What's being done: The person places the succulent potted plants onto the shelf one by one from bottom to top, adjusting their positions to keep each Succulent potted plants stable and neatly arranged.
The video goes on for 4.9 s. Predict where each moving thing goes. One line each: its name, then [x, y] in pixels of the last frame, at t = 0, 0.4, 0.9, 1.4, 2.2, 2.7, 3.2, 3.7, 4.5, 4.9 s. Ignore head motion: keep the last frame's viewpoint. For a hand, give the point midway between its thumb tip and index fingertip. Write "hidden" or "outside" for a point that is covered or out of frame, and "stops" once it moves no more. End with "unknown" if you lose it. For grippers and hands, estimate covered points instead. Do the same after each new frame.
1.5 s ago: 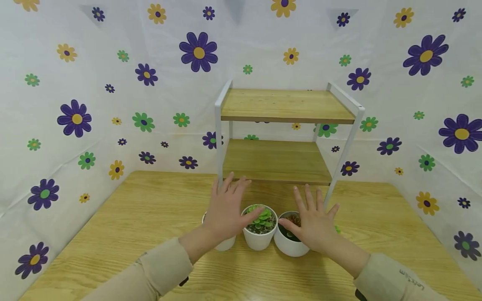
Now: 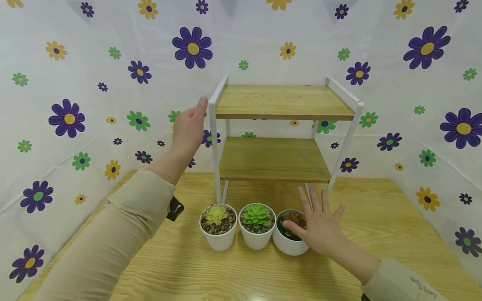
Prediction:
small green succulent in round white pot: hidden hidden [323, 233] [323, 233] [325, 233] [325, 233] [329, 230] [330, 229] [330, 225] [329, 223]
left hand: [202, 108] [207, 97] [211, 103] [209, 102] [207, 108] stops

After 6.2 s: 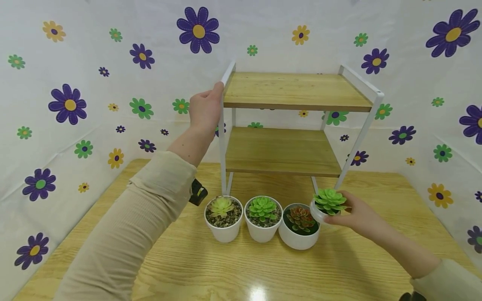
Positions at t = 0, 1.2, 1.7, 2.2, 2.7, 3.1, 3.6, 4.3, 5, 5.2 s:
small green succulent in round white pot: [328, 207] [300, 183] [292, 174] [278, 165] [264, 159] [261, 157] [259, 155] [256, 152] [254, 148] [253, 148]
right hand: [314, 203] [289, 180] [282, 171] [268, 164] [255, 160] [254, 159] [252, 157] [250, 153] [249, 150] [250, 147]

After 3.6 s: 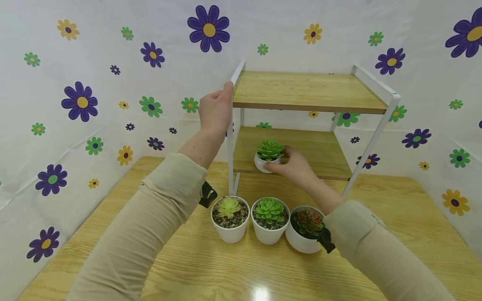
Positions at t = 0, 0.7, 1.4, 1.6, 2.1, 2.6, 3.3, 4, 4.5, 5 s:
small green succulent in round white pot: [268, 156] [265, 152] stops
reddish succulent in wide white pot: [306, 229] [306, 229] [306, 229] [306, 229] [306, 229] [306, 229] [308, 229] [308, 229] [309, 227] [316, 227]
right hand: [261, 157] [258, 153] [257, 150] [258, 147] [274, 156] [298, 183] [303, 217] [301, 220] [302, 217] [309, 217]

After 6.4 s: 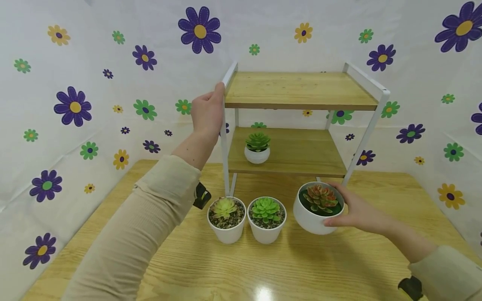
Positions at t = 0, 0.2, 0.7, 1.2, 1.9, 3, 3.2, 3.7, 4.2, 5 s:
reddish succulent in wide white pot: [319, 207] [319, 206] [321, 196] [319, 181] [313, 162] [308, 154] [308, 153] [307, 151] stops
right hand: [310, 199] [310, 198] [312, 187] [311, 173] [306, 155] [301, 146] [301, 144] [300, 142] [301, 141] [310, 145]

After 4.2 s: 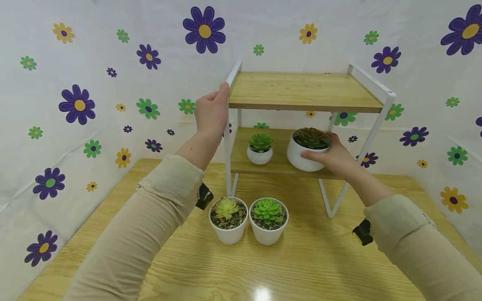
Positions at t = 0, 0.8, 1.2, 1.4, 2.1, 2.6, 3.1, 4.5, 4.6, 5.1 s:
bright green succulent in tall white pot: [268, 221] [268, 221] [268, 221] [268, 221] [268, 221] [268, 221] [267, 220] [285, 211] [286, 211] [294, 197]
right hand: [304, 142] [314, 146] [312, 174] [305, 187] [277, 214] [268, 213] [262, 212] [279, 202] [280, 202] [287, 189]

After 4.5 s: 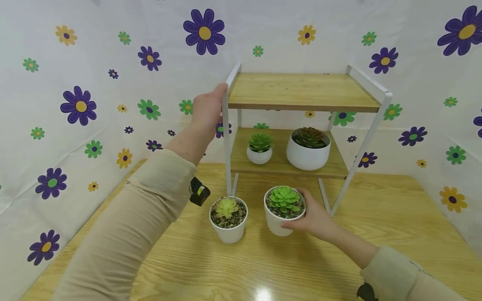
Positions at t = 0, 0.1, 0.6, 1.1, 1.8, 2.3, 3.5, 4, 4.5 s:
bright green succulent in tall white pot: [284, 210] [285, 210] [294, 196] [299, 183] [312, 149] [308, 119] [293, 55] [276, 70] [274, 71]
right hand: [278, 201] [280, 201] [286, 188] [292, 172] [304, 139] [301, 107] [284, 47] [271, 60] [269, 62]

